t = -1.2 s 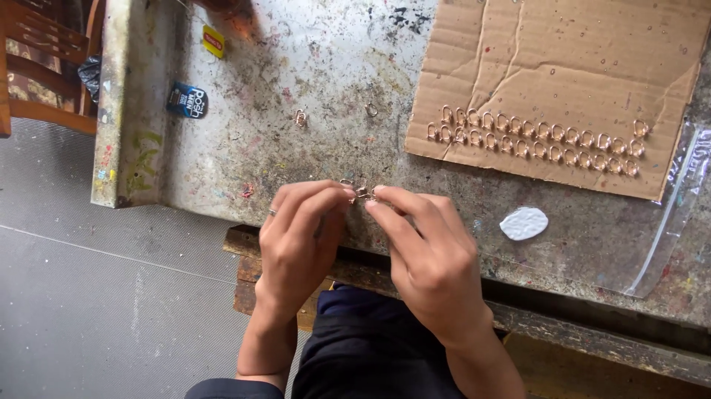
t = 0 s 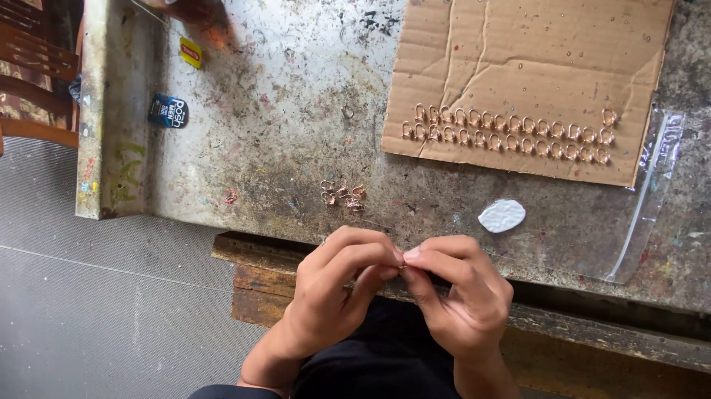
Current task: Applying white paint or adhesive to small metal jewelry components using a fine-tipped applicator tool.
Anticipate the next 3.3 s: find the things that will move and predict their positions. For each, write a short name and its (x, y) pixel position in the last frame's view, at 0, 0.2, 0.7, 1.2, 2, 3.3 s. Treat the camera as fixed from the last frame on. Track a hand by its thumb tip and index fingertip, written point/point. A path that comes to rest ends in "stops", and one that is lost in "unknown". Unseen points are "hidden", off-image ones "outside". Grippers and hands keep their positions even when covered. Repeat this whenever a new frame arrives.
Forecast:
small rose-gold metal jewelry component: (401, 266) (399, 263) (397, 268) (394, 264) (377, 260) hidden
left hand: (390, 266)/(393, 261) (396, 271)/(391, 256) (391, 270)/(390, 261) (392, 268)/(389, 262) (372, 265)/(371, 260) (348, 256)/(349, 245)
right hand: (405, 266)/(411, 256) (403, 270)/(413, 264) (403, 272)/(409, 267) (402, 272)/(405, 265) (401, 262)/(402, 257) (352, 215)/(346, 202)

